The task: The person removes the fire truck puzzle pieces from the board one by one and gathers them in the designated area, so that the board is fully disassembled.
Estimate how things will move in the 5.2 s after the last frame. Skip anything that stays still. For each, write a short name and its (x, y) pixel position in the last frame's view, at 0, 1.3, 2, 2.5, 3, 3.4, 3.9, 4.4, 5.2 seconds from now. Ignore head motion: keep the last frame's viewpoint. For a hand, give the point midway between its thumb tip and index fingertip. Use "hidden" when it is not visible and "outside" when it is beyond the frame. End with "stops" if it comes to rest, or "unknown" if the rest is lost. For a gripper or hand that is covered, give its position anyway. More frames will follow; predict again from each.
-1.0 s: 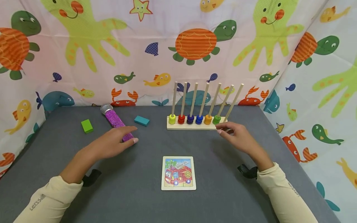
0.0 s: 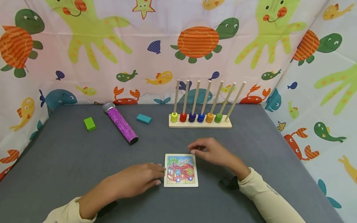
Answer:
puzzle piece with green tree and sky: (171, 160) (171, 160) (170, 160) (171, 160) (170, 161) (181, 148) (196, 141) (200, 141) (201, 140)
left hand: (165, 178) (176, 184) (175, 184) (176, 184) stops
right hand: (191, 150) (174, 155) (172, 155) (173, 155) (174, 157) (183, 144) (197, 136) (201, 137) (179, 155)

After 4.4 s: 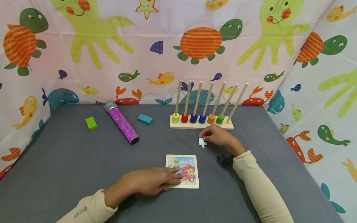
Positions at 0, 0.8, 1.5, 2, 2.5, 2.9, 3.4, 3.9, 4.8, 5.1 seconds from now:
puzzle piece with sky and green leaves: (182, 161) (182, 161) (180, 161) (180, 161) (179, 159) (181, 159) (192, 148) (203, 139) (212, 141) (212, 141)
right hand: (202, 138) (180, 156) (177, 160) (176, 159) (180, 157) (184, 159) (193, 145) (204, 136) (212, 138) (199, 145)

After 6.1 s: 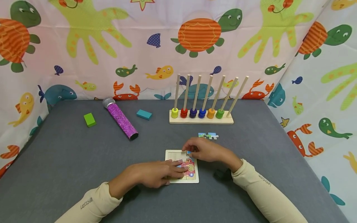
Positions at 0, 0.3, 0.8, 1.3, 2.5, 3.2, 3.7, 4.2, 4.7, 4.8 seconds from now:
puzzle piece with sky and ladder: (190, 154) (189, 155) (202, 144) (224, 135) hidden (222, 136) stops
right hand: (188, 152) (189, 153) (202, 140) (224, 130) (205, 136) (182, 156) (177, 161) stops

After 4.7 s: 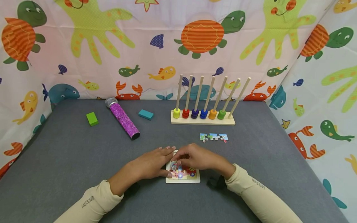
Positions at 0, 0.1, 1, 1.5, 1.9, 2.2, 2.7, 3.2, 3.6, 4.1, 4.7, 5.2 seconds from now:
puzzle piece with fire truck windshield: (174, 165) (175, 164) (206, 148) stops
left hand: (176, 163) (175, 163) (175, 163) (175, 164) (176, 167) (176, 166) (176, 166) (177, 171) (181, 183) (180, 182) (180, 183) (180, 178)
right hand: (176, 161) (177, 158) (207, 143) (206, 144) (202, 143) (189, 153) (187, 157) (186, 159) (185, 159) (185, 159) (183, 159) (182, 161)

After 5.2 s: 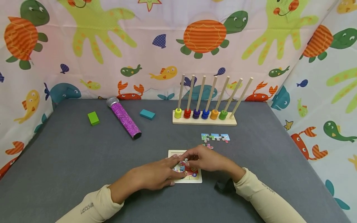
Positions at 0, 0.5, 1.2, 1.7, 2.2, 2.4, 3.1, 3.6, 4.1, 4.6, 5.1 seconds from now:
puzzle piece with red truck door: (184, 166) (194, 155) (214, 150) (218, 147) (218, 147) (217, 147) (217, 149) hidden hidden hidden (218, 148)
right hand: (184, 161) (195, 151) (212, 145) (217, 142) (217, 141) (216, 140) (213, 140) (201, 147) (196, 152) (194, 155) (191, 160)

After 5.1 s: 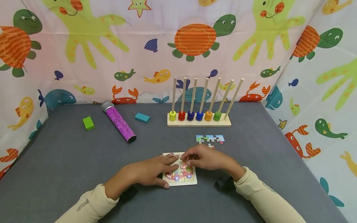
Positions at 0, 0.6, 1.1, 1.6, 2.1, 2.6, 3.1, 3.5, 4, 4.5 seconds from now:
puzzle piece with yellow hose reel: (189, 168) (187, 168) (187, 168) (189, 160) (199, 148) (199, 149) (211, 145) (220, 147) (222, 148) (222, 148)
right hand: (185, 161) (183, 166) (185, 168) (188, 159) (197, 146) (197, 144) (210, 142) (218, 146) (221, 146) (222, 143)

